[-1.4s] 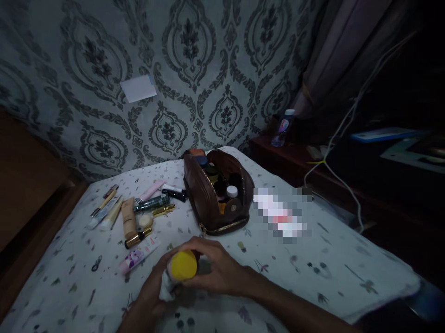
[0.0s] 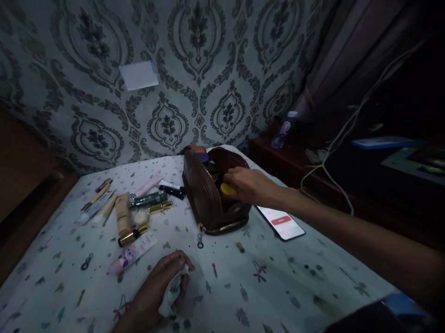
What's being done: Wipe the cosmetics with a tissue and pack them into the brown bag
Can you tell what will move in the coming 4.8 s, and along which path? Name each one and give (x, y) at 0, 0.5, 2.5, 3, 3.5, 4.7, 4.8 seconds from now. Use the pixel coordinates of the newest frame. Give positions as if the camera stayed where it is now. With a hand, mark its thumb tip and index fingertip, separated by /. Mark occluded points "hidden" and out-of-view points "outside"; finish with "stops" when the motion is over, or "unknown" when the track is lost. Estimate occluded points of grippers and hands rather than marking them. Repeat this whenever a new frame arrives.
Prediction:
jar with yellow lid: (228, 192) (220, 180) stops
right hand: (228, 194)/(228, 187) (218, 179)/(219, 181) (221, 199)/(205, 196) (220, 185)/(215, 182) (227, 198)/(213, 191) (218, 195)/(222, 202) (222, 188)/(224, 193)

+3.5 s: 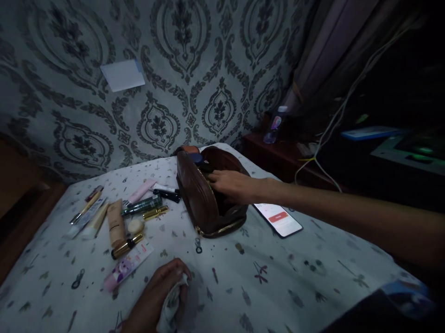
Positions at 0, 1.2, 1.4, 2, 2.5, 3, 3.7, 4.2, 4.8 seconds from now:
white tissue: (172, 303) (168, 301) (168, 303) (165, 305) hidden hidden (137, 251) (154, 282) (156, 270)
small cream-colored jar: (136, 226) (136, 226) (136, 226) (136, 226) hidden hidden (150, 237) (170, 257) (169, 258)
left hand: (186, 261)/(187, 277) (183, 262)/(184, 273) (184, 264)/(185, 276) (182, 264)/(184, 275) (135, 223)/(135, 220) (141, 223)/(138, 218) (152, 236)/(149, 225) (171, 257)/(169, 240) (150, 244)/(160, 251)
right hand: (223, 199)/(208, 193) (213, 198)/(217, 205) (217, 189)/(219, 194) unknown

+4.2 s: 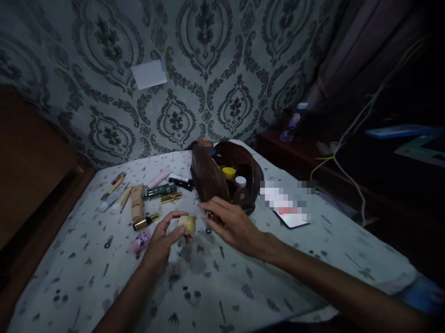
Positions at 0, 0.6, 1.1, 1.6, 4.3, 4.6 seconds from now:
white tissue: (174, 242) (175, 236) (187, 274) hidden (196, 256) (194, 257)
small cream-colored jar: (188, 225) (187, 228) (183, 249) (196, 227) (238, 177) (238, 177)
left hand: (189, 224)/(185, 215) (171, 215)/(177, 224) (181, 219)/(189, 225) unknown
right hand: (205, 219)/(195, 210) (185, 238)/(181, 222) (189, 262)/(180, 239) (198, 238)/(193, 219) (234, 162)/(237, 166) (220, 209)/(237, 225)

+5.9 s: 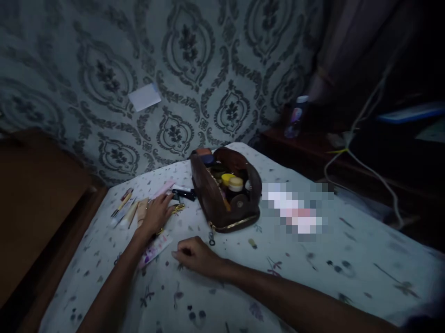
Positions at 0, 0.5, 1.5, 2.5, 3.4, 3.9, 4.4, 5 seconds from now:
white tissue: (151, 223) (159, 221) (156, 255) (180, 247) (166, 261) (172, 270) (177, 279) (166, 282)
dark green bottle: hidden hidden (186, 222) (196, 241) (184, 249) (186, 250) (191, 254) (186, 256)
left hand: (173, 206)/(174, 194) (178, 197)/(176, 190) (136, 221)/(144, 210) (180, 233)/(183, 235) (172, 232)/(169, 241) (202, 239)/(198, 244) (182, 252)/(177, 254) (164, 254)/(160, 261)
right hand: (173, 255)/(187, 261) (177, 256)/(191, 259) (185, 238)/(189, 240) (202, 255)/(201, 249) (199, 262)/(201, 253) (202, 260)/(201, 256) (200, 266)/(200, 259) (196, 266)/(195, 260)

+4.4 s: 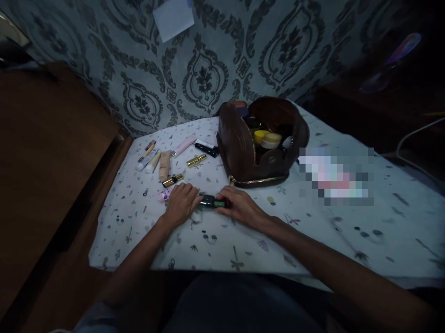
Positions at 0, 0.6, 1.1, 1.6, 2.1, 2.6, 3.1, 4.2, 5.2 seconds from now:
white tissue: (196, 214) (186, 215) (184, 221) (183, 215) (182, 210) (178, 224) (213, 216) (178, 222) (185, 219)
dark green bottle: (207, 202) (201, 203) (205, 206) (199, 208) (199, 210) (196, 211) hidden (195, 214) (201, 212)
left hand: (202, 196)/(197, 197) (186, 195)/(181, 200) (194, 185)/(187, 193) (218, 220)/(209, 203) (192, 224)/(182, 207) (184, 214)/(172, 211) (213, 212)/(202, 204) (181, 228)/(183, 215) (185, 222)/(190, 210)
right hand: (217, 209)/(218, 203) (215, 207)/(214, 203) (214, 212)/(213, 206) (214, 214)/(215, 207) (213, 215)/(213, 208) (212, 215)/(210, 209) (217, 214)/(212, 211) (210, 212)/(210, 207) (215, 213)/(215, 207)

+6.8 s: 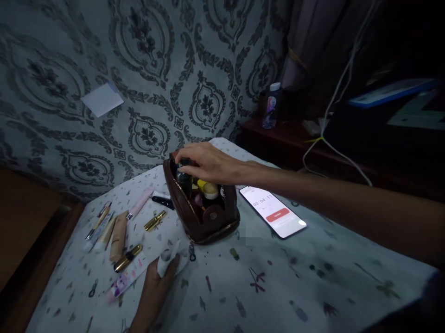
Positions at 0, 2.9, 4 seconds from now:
white tissue: (167, 259) (107, 217) (125, 300)
plain pale pink tube: (140, 203) (140, 203) (172, 279)
left hand: (180, 254)/(178, 265) (118, 216)/(118, 207) (110, 330)/(124, 280)
right hand: (181, 168)/(177, 165) (154, 300)/(157, 308) (171, 322)/(159, 273)

